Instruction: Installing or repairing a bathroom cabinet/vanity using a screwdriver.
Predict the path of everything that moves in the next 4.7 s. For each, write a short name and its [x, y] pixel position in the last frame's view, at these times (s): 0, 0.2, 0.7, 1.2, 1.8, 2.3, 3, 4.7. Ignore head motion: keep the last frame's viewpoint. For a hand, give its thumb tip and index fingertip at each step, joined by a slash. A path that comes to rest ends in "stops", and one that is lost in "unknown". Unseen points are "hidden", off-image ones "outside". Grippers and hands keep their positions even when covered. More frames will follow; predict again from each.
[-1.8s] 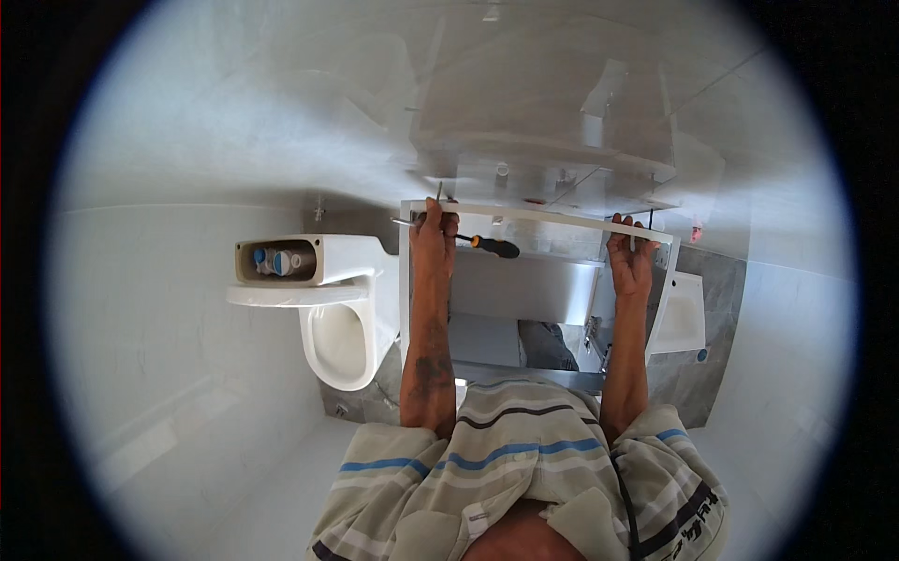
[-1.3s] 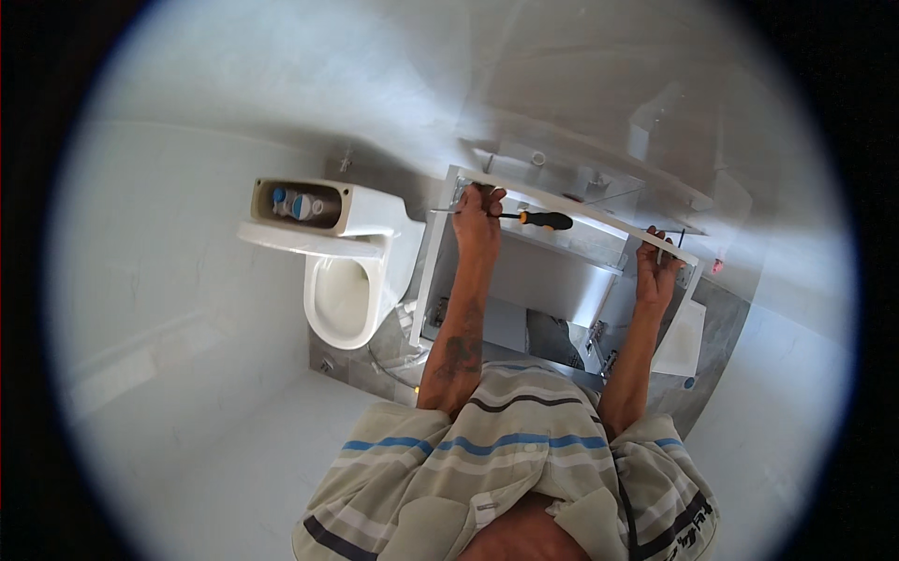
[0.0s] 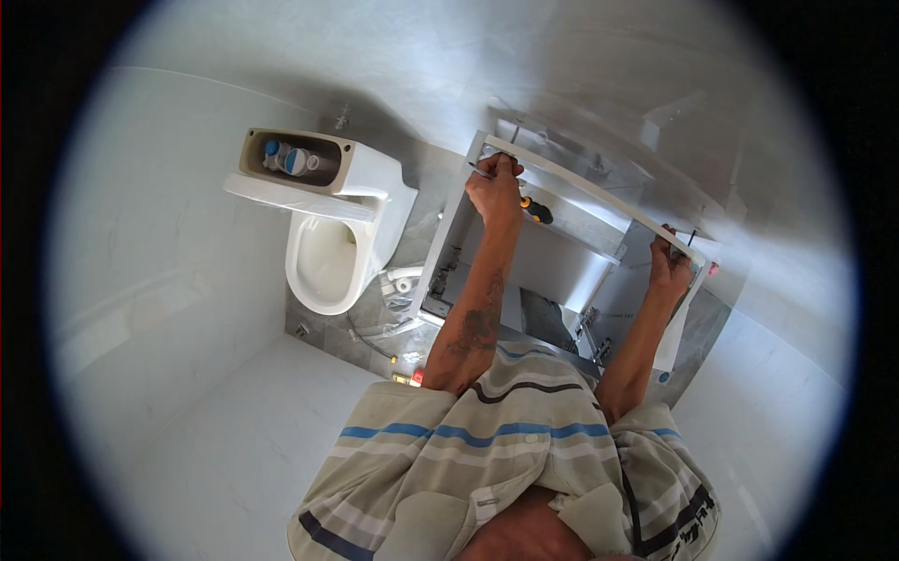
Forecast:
black and orange screwdriver: [524, 202] [524, 201] [529, 196] [532, 195] [534, 191] [530, 185] [522, 183] [510, 186]
left hand: [506, 156]/[508, 158] [506, 155]/[508, 157] [507, 151]/[512, 152] [511, 149]/[514, 150] [507, 148]/[509, 151] [506, 145]/[506, 149] [496, 141]/[498, 144] [498, 147]/[497, 145]

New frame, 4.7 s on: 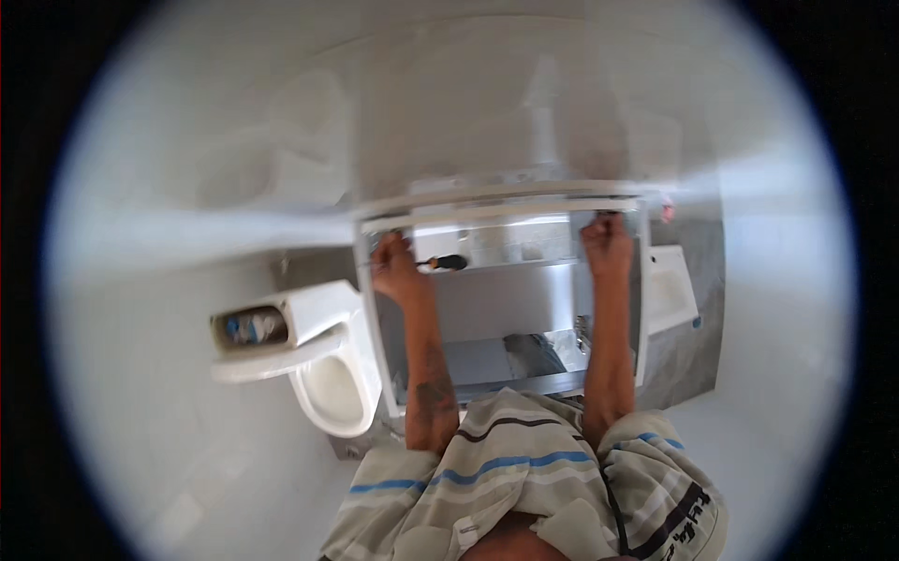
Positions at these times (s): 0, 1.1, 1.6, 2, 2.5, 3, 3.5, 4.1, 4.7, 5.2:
black and orange screwdriver: [426, 262] [452, 345] [427, 315] [425, 309] [428, 306] stops
left hand: [396, 236]/[395, 234] [468, 294]/[459, 285] [438, 347]/[430, 340] [431, 339]/[427, 330] [426, 349]/[446, 347] [438, 354]/[440, 354] [427, 359]/[423, 353] [420, 359]/[442, 353] [424, 357]/[437, 351] [435, 357]/[441, 351]
right hand: [627, 213]/[613, 220] [436, 259]/[431, 266] [419, 244]/[409, 235] [413, 238]/[407, 230] [411, 231]/[408, 229] [415, 227]/[406, 229] [415, 226]/[406, 237] [419, 219]/[409, 229] [415, 234]/[414, 240] [419, 227]/[413, 237]

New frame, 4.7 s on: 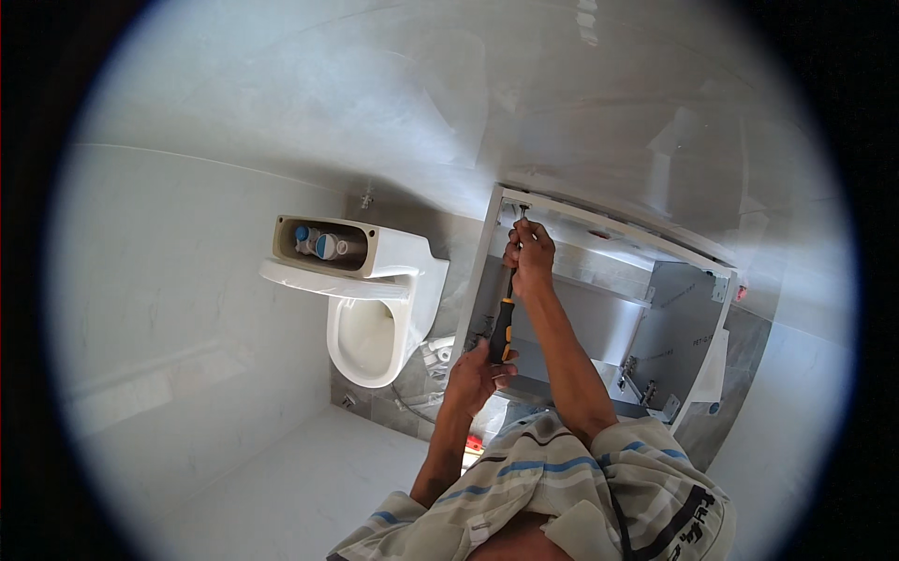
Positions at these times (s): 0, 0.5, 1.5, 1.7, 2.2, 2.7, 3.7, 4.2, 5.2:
black and orange screwdriver: [510, 292] [507, 289] [503, 285] [500, 286] [502, 285] [502, 284] [496, 282] [523, 288] [678, 342]
metal mounting screw: [524, 209] [523, 207] [521, 207] [514, 208] [519, 207] [516, 207] [516, 203] [508, 200] [508, 200]
left hand: [488, 340]/[501, 339] [496, 344]/[502, 340] [511, 352]/[496, 333] [505, 347]/[484, 327] [497, 345]/[478, 324] [501, 342]/[482, 322] [490, 341]/[472, 325] [516, 350]/[510, 337] [699, 286]/[700, 275]
right hand: [521, 222]/[517, 227] [527, 217]/[518, 225] [526, 210]/[518, 217] [522, 211]/[513, 218] [523, 208]/[516, 216] [519, 206]/[508, 216] [518, 204]/[508, 210] [525, 309]/[521, 292] [653, 389]/[668, 393]

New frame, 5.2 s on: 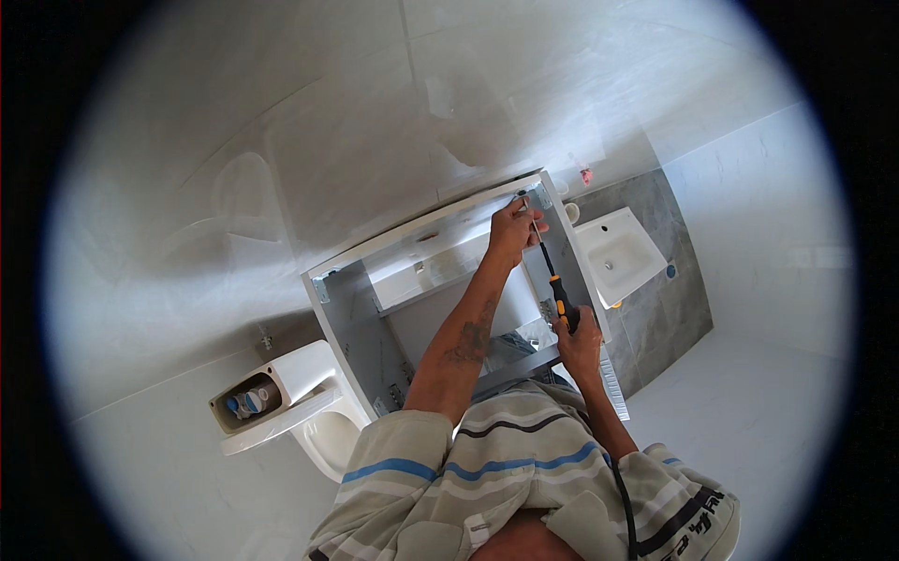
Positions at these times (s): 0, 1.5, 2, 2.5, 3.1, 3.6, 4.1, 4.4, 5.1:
left hand: [530, 209]/[527, 199] [545, 222]/[544, 231] [540, 219]/[538, 228] [542, 214]/[541, 223] [537, 204]/[540, 215] [533, 205]/[533, 214] [563, 265]/[571, 268] [569, 267]/[570, 270] [552, 252]/[554, 261]
right hand: [559, 320]/[577, 311] [584, 298]/[571, 307] [562, 301]/[559, 310] [579, 299]/[558, 314] [582, 299]/[568, 314] [570, 304]/[560, 316] [567, 302]/[584, 293] [581, 289]/[574, 306] [569, 289]/[555, 312]

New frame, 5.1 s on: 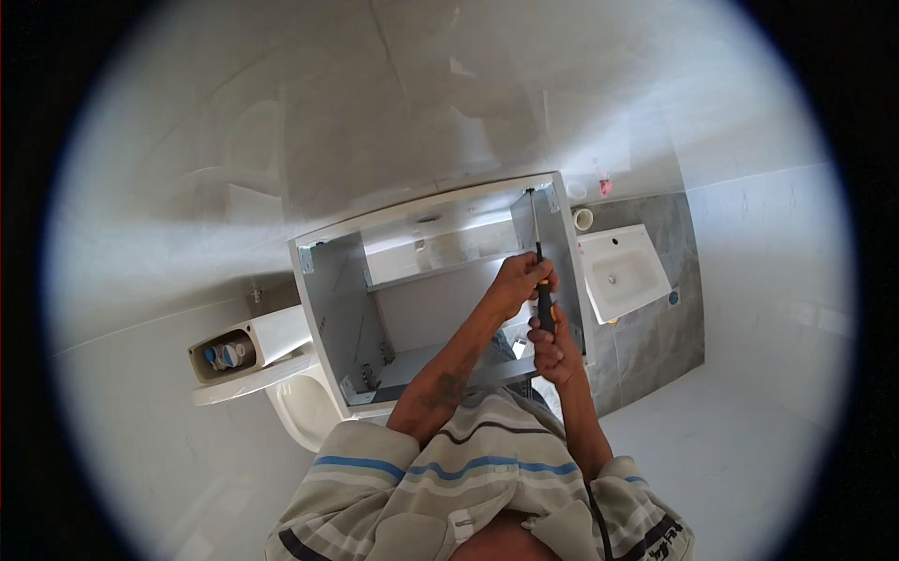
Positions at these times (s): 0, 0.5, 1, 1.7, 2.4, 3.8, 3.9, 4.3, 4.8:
left hand: [549, 260]/[549, 269] [552, 258]/[551, 268] [549, 252]/[552, 260] [546, 246]/[548, 255] [538, 232]/[545, 242] [543, 223]/[542, 231] [542, 222]/[541, 230] [546, 223]/[544, 233] [537, 221]/[543, 228]
right hand: [559, 302]/[540, 323] [561, 302]/[548, 317] [553, 306]/[548, 319] [552, 299]/[548, 311] [556, 294]/[541, 318] [534, 308]/[554, 308] [532, 306]/[557, 305] [540, 298]/[531, 319] [555, 288]/[540, 315]

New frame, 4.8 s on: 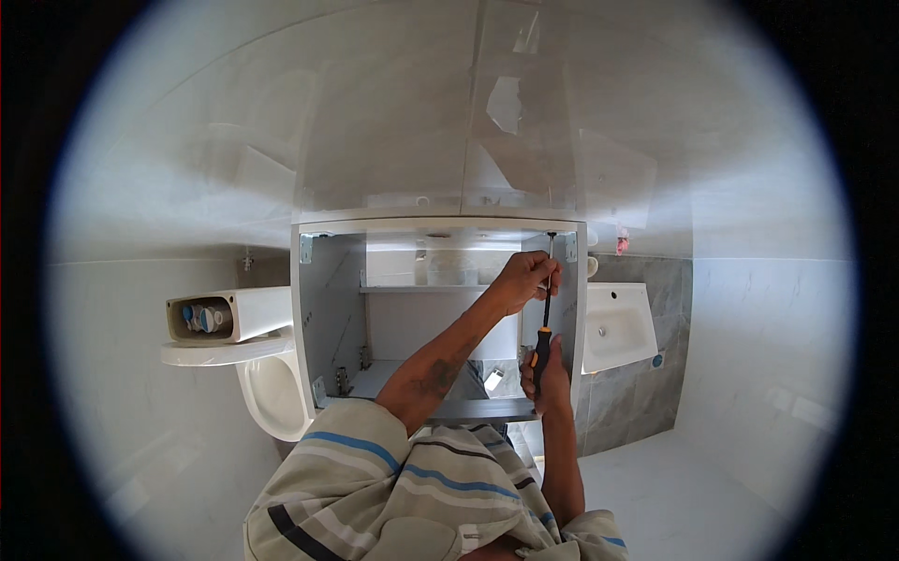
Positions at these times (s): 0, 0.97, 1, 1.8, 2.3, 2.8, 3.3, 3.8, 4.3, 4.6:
black and orange screwdriver: [546, 316] [543, 316] [544, 316] [553, 315] [554, 315] [548, 318] [536, 331] [404, 366] [352, 392] [333, 388]
left hand: [555, 266]/[559, 275] [556, 257]/[558, 268] [557, 255]/[558, 266] [561, 253]/[559, 263] [553, 247]/[563, 255] [555, 250]/[560, 261] [529, 341]/[531, 345] [425, 402]/[417, 403] [388, 411]/[379, 412] [365, 406]/[353, 411]
right hand: [555, 337]/[534, 360] [556, 345]/[526, 367] [558, 344]/[526, 365] [564, 369]/[542, 379] [548, 357]/[550, 374] [553, 352]/[531, 381] [544, 366]/[518, 381] [556, 384]/[592, 360] [560, 371]/[575, 344] [561, 369]/[573, 340]

